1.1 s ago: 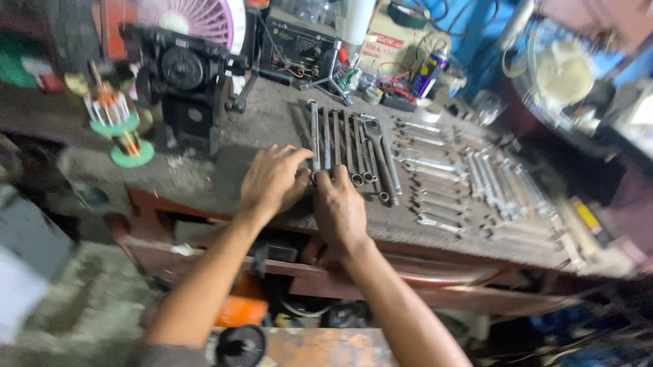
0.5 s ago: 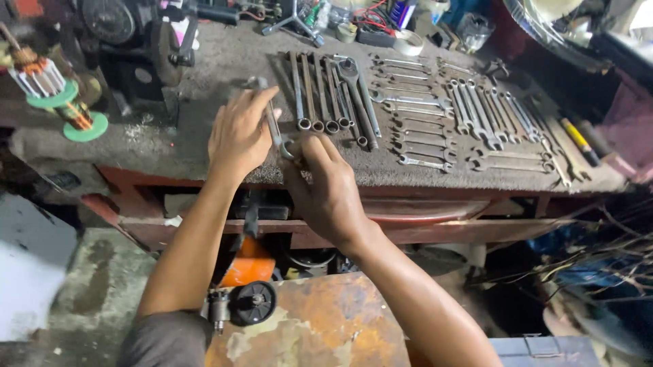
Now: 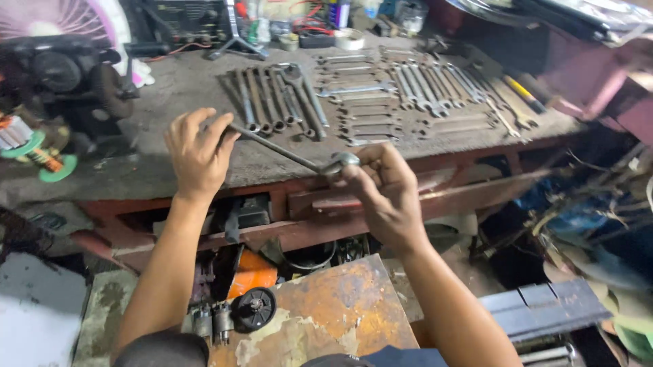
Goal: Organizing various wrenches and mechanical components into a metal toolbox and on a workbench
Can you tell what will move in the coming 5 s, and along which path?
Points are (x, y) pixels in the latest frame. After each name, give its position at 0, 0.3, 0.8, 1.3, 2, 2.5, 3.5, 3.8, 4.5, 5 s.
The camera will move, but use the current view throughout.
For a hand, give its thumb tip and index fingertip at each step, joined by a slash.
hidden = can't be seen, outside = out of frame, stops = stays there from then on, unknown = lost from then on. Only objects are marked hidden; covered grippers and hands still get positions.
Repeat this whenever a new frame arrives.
long silver double-ended ring wrench: (281, 151) (427, 184) (597, 283) (564, 299) (534, 304) (529, 307) (525, 309) (524, 306) stops
left hand: (240, 131)/(233, 115) (357, 175)/(363, 159) (517, 296)/(524, 280) (529, 321)/(524, 305) (503, 307)/(501, 308) (495, 310)/(494, 312) (493, 313)/(491, 312) (496, 311)/(494, 310) (508, 310)/(503, 309) (506, 309)/(504, 309)
right hand: (342, 163)/(345, 159) (535, 198)/(532, 193) outside (549, 303)/(561, 300) (512, 301)/(520, 300) (516, 306)/(519, 301) (510, 304)/(514, 304) (516, 309)/(520, 312) (514, 321)/(531, 333) (524, 323)/(523, 327)

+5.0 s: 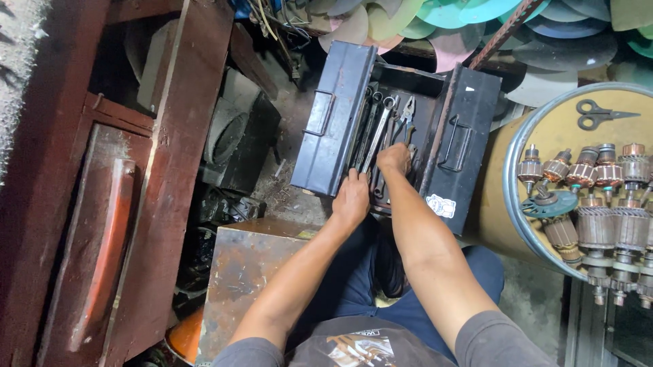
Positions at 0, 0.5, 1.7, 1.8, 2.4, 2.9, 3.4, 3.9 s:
silver offset ring wrench: hidden hidden outside outside outside outside outside (349, 218)
left hand: (364, 184)/(363, 185) (364, 184)/(362, 184) outside outside outside outside outside (335, 267)/(335, 262)
right hand: (390, 153)/(393, 152) (387, 153)/(399, 150) outside outside outside outside outside/(29, 360) (354, 191)/(359, 178)

